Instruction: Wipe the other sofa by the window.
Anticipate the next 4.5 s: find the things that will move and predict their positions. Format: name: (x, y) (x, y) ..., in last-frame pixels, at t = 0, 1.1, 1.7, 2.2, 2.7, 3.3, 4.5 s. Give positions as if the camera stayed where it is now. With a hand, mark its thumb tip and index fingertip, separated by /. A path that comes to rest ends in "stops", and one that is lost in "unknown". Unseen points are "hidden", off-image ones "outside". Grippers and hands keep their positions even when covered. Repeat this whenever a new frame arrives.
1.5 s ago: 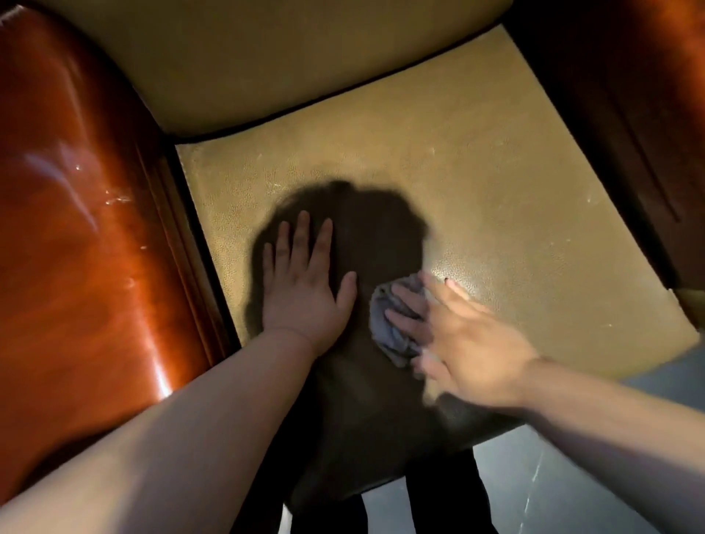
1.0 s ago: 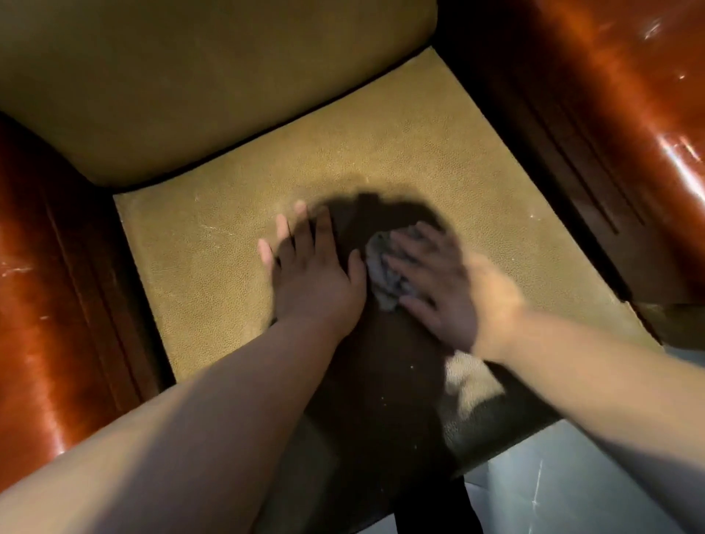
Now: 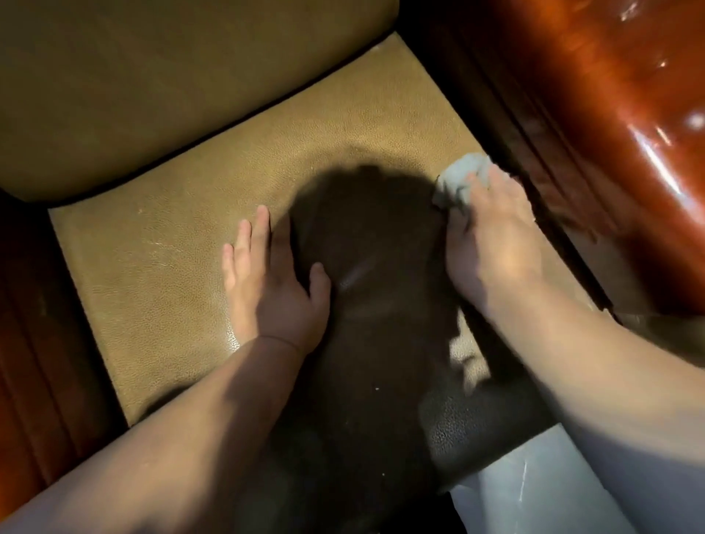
small gray cleaning cloth: (462, 182) (328, 438) (468, 388) (538, 338) (484, 374) (419, 413) (172, 331)
left hand: (314, 263)/(278, 216) (280, 394)/(280, 323) (285, 394)/(281, 327) (404, 350)/(406, 288) (400, 355)/(399, 297) (397, 369)/(400, 303) outside
right hand: (456, 207)/(467, 176) (346, 469)/(338, 408) (457, 422)/(483, 374) (522, 366)/(560, 330) (473, 413)/(487, 369) (424, 450)/(423, 408) (169, 370)/(170, 315)

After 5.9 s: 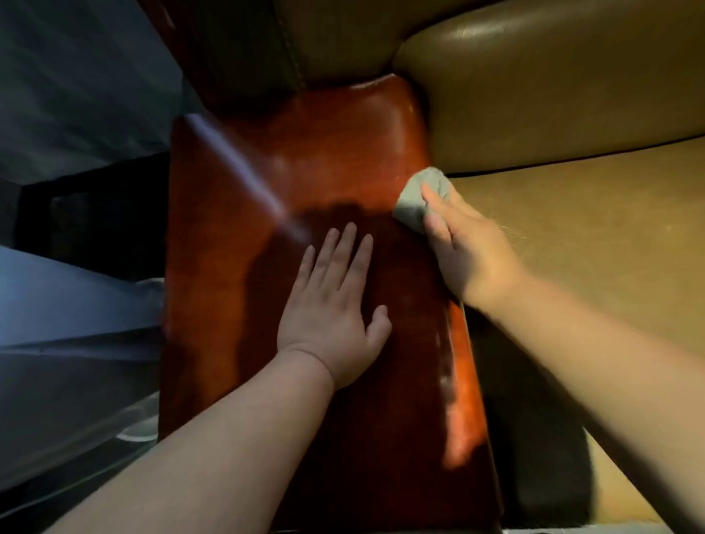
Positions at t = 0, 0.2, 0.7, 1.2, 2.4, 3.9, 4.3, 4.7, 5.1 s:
small gray cleaning cloth: (421, 198) (408, 260) (406, 302) (417, 326) hidden hidden outside outside outside
left hand: (381, 304)/(367, 235) (376, 299)/(339, 231) (368, 297)/(330, 235) (359, 304)/(331, 249) unknown
right hand: (429, 215)/(424, 185) (416, 281)/(408, 251) (410, 337)/(394, 299) (416, 367)/(417, 317) unknown

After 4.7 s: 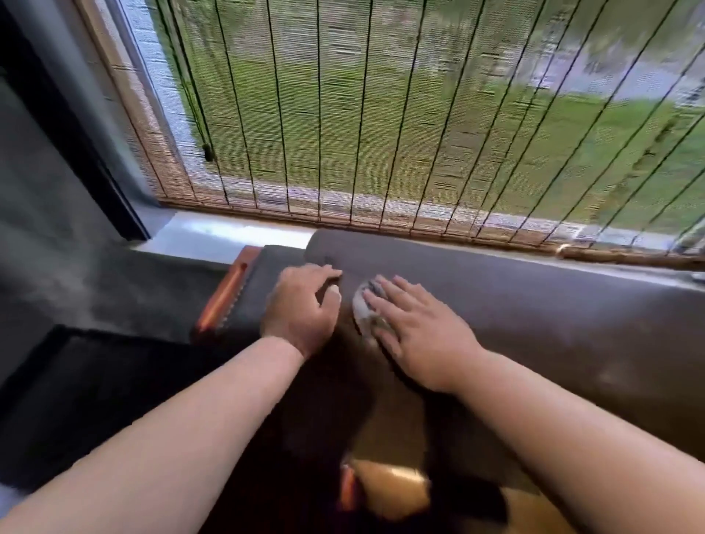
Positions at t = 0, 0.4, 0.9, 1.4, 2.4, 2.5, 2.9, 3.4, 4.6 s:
small gray cleaning cloth: (368, 309) (355, 296) (347, 248) (344, 297) (297, 283) (291, 327) (306, 308) (339, 324) (447, 319)
left hand: (332, 289)/(335, 274) (329, 280)/(322, 260) (315, 268)/(313, 255) (321, 275)/(316, 253) (268, 303)/(268, 277) (268, 304)/(267, 279) (275, 297)/(270, 279) (279, 299)/(276, 280) (362, 293)/(359, 272)
right hand: (374, 327)/(366, 293) (360, 310)/(351, 277) (350, 255)/(347, 231) (347, 310)/(339, 276) (300, 302)/(296, 272) (285, 365)/(279, 329) (315, 322)/(305, 288) (349, 335)/(337, 299) (453, 332)/(448, 299)

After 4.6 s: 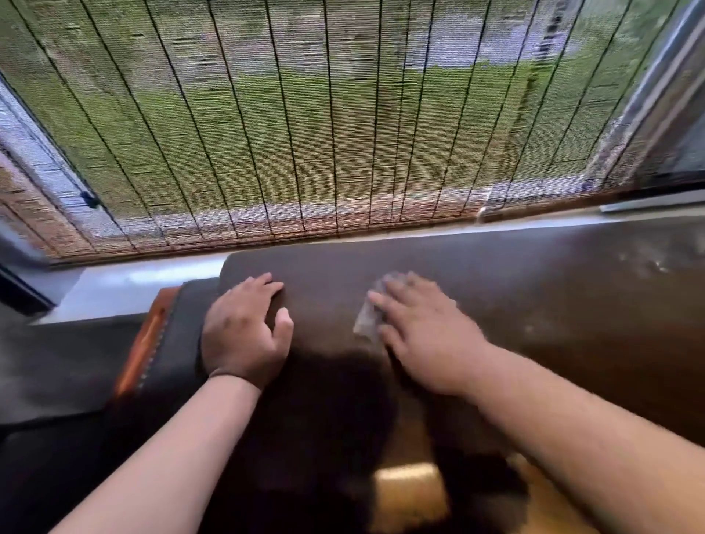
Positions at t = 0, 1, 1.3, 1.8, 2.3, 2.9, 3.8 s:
small gray cleaning cloth: (377, 313) (467, 294) (423, 285) (396, 274) (480, 303) (654, 296) (643, 268)
left hand: (283, 310)/(279, 288) (392, 291)/(376, 268) (392, 293)/(376, 276) (388, 294)/(374, 277) (391, 293)/(375, 275) (445, 305)/(423, 281) (542, 293)/(508, 269)
right hand: (383, 325)/(374, 292) (483, 312)/(466, 283) (425, 301)/(414, 274) (406, 273)/(396, 255) (497, 329)/(485, 296) (671, 307)/(671, 275) (667, 272)/(653, 249)

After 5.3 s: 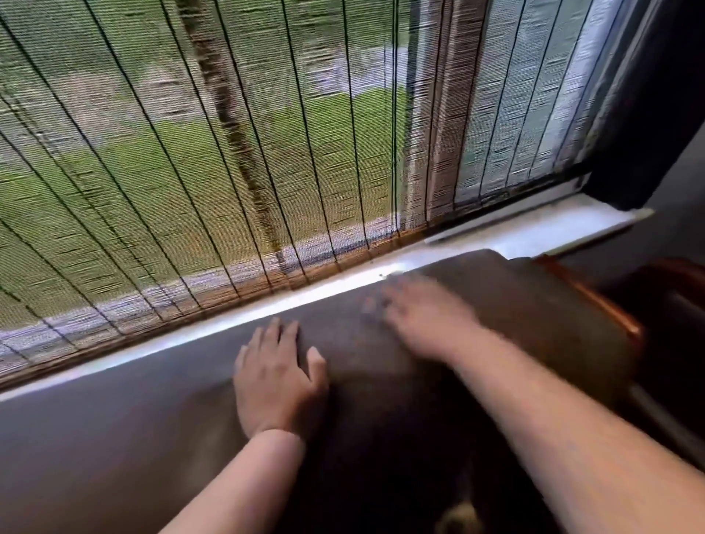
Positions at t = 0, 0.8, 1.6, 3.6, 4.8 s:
small gray cleaning cloth: (377, 304) (378, 339) (413, 424) (524, 414) (410, 435)
left hand: (313, 351)/(293, 326) (314, 354)/(293, 327) (363, 354)/(359, 326) (451, 384)/(461, 330) (329, 443)/(337, 377)
right hand: (388, 306)/(380, 292) (391, 350)/(374, 329) (385, 446)/(416, 404) (495, 428)/(523, 413) (398, 454)/(437, 420)

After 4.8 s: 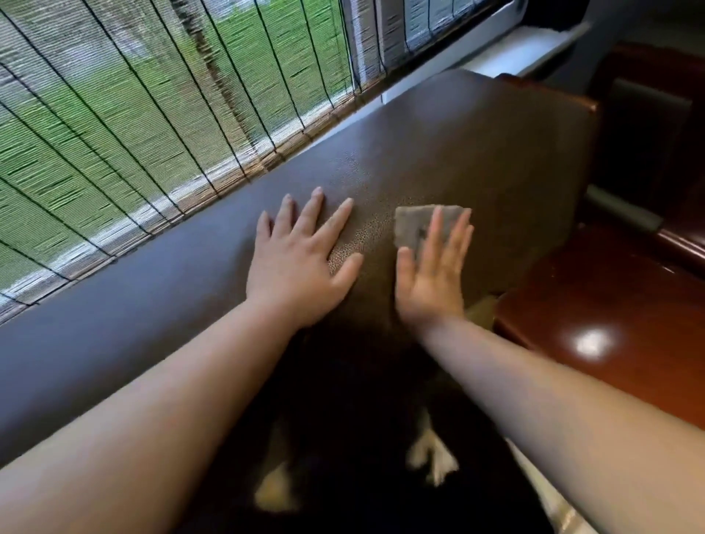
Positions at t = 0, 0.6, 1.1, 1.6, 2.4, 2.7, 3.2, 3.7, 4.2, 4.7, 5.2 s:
small gray cleaning cloth: (421, 228) (435, 257) (421, 298) (382, 347) (254, 377) (365, 303) (340, 389) (295, 427) (286, 423) (264, 378) (229, 438)
left hand: (354, 245)/(343, 196) (352, 256)/(338, 202) (355, 259)/(341, 205) (369, 282)/(378, 227) (247, 336)/(265, 280) (225, 367)/(231, 300) (230, 365)/(230, 305) (229, 363)/(228, 303) (229, 364)/(229, 305) (185, 395)/(208, 332) (25, 494)/(40, 425)
right hand: (416, 239)/(441, 212) (421, 278)/(445, 262) (405, 309)/(436, 305) (366, 342)/(408, 327) (219, 400)/(256, 343) (349, 320)/(387, 302) (322, 414)/(352, 392) (276, 449)/(316, 420) (273, 445)/(302, 412) (249, 393)/(293, 360) (206, 462)/(253, 430)

